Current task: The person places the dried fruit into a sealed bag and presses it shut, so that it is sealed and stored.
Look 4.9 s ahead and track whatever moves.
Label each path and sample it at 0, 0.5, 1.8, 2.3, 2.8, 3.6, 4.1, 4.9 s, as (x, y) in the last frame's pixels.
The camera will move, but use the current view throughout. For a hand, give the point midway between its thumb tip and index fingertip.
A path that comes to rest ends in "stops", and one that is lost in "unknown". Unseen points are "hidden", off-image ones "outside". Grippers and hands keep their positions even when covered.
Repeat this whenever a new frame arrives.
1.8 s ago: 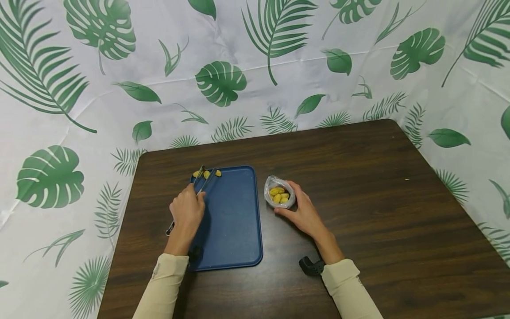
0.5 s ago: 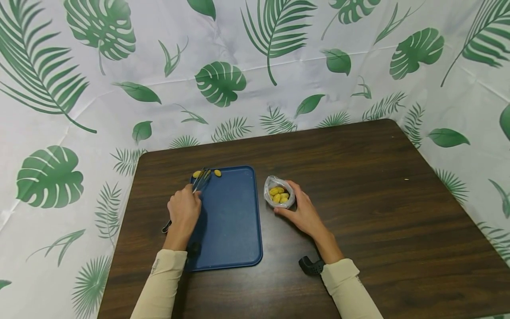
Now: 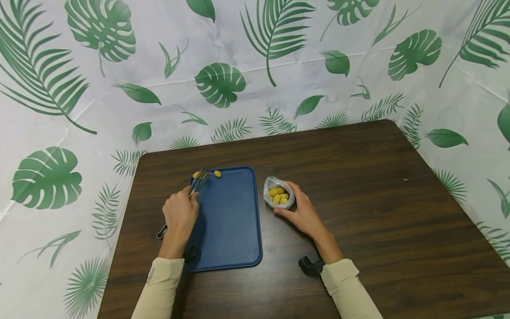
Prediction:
metal tongs: (186, 200) (186, 200) (185, 200) (189, 201) (193, 202) (205, 204) (213, 204) (228, 206)
yellow dried fruit: (205, 174) (204, 170) (205, 167) (212, 170) (218, 170) (232, 172) (244, 176) (258, 180)
left hand: (196, 189) (197, 188) (195, 187) (200, 190) (206, 191) (218, 192) (228, 194) (243, 196)

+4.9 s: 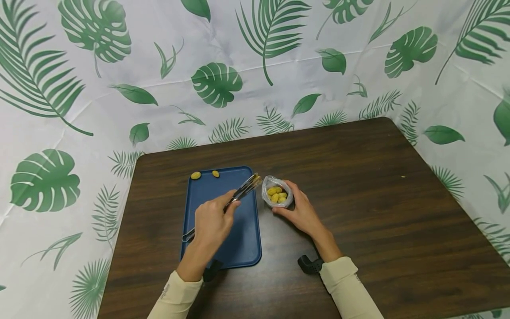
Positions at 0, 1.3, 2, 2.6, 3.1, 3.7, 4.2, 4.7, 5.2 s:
metal tongs: (226, 206) (239, 205) (243, 204) (238, 201) (225, 203) (211, 199) (208, 195) (205, 195) (201, 194)
yellow dried fruit: (256, 179) (270, 182) (276, 184) hidden hidden hidden hidden hidden hidden
left hand: (241, 196) (255, 197) (259, 197) (250, 194) (237, 195) (223, 188) (219, 186) (215, 184) (212, 184)

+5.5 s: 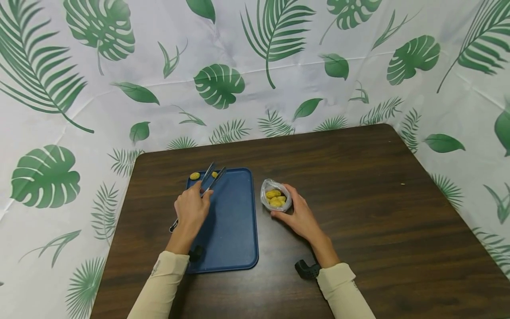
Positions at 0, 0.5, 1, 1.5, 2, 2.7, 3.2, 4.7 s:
metal tongs: (199, 195) (198, 194) (195, 196) (191, 198) (189, 199) (186, 198) (187, 199) (205, 203)
yellow dried fruit: (214, 175) (214, 175) (212, 174) (208, 171) (208, 169) (205, 166) (210, 166) (233, 172)
left hand: (209, 185) (208, 185) (204, 186) (202, 186) (200, 185) (197, 185) (200, 185) (218, 191)

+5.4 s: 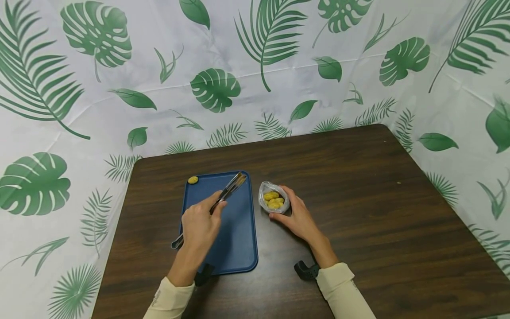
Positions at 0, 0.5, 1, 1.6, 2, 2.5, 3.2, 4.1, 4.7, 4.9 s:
metal tongs: (212, 208) (222, 210) (230, 210) (238, 210) (240, 207) (230, 206) (212, 204) (198, 201) (188, 200) (186, 200)
yellow dried fruit: (241, 180) (251, 184) (261, 185) (269, 189) hidden hidden hidden hidden hidden hidden
left hand: (227, 197) (237, 199) (245, 201) (254, 202) (254, 201) (244, 199) (224, 196) (208, 192) (200, 190) (198, 189)

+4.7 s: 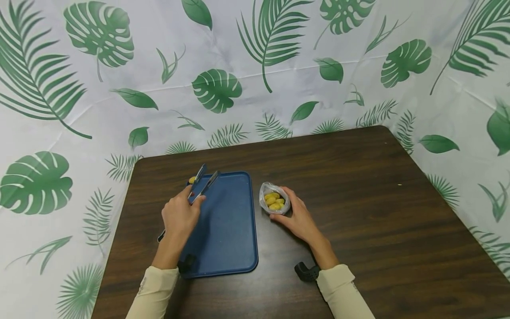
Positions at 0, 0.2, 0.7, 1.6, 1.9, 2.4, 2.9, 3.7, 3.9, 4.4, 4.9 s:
metal tongs: (189, 200) (187, 200) (184, 199) (177, 203) (177, 203) (176, 205) (171, 206) (167, 208) (169, 208) (176, 207) (186, 207)
yellow dried fruit: (192, 180) (192, 180) (192, 180) (192, 180) (193, 180) (193, 180) (190, 177) (188, 175) (190, 175) (200, 174) (211, 176)
left hand: (201, 190) (199, 190) (194, 189) (187, 193) (185, 193) (185, 195) (181, 194) (178, 196) (181, 195) (189, 194) (198, 195)

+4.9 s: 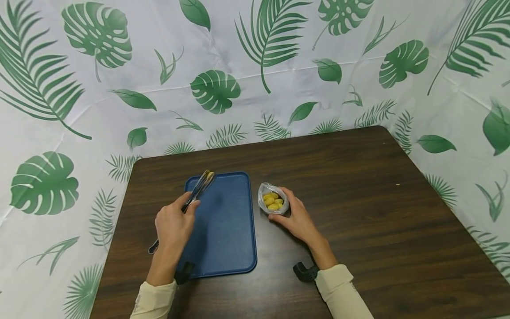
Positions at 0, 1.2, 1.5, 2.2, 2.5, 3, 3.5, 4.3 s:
metal tongs: (185, 207) (201, 209) (206, 209) (217, 210) (222, 211) (231, 212) (239, 212) (237, 208)
yellow dried fruit: (210, 176) (229, 180) (235, 180) (248, 184) (253, 186) (263, 189) (272, 192) hidden
left hand: (197, 196) (214, 198) (219, 198) (231, 200) (237, 202) (247, 204) (255, 205) (251, 201)

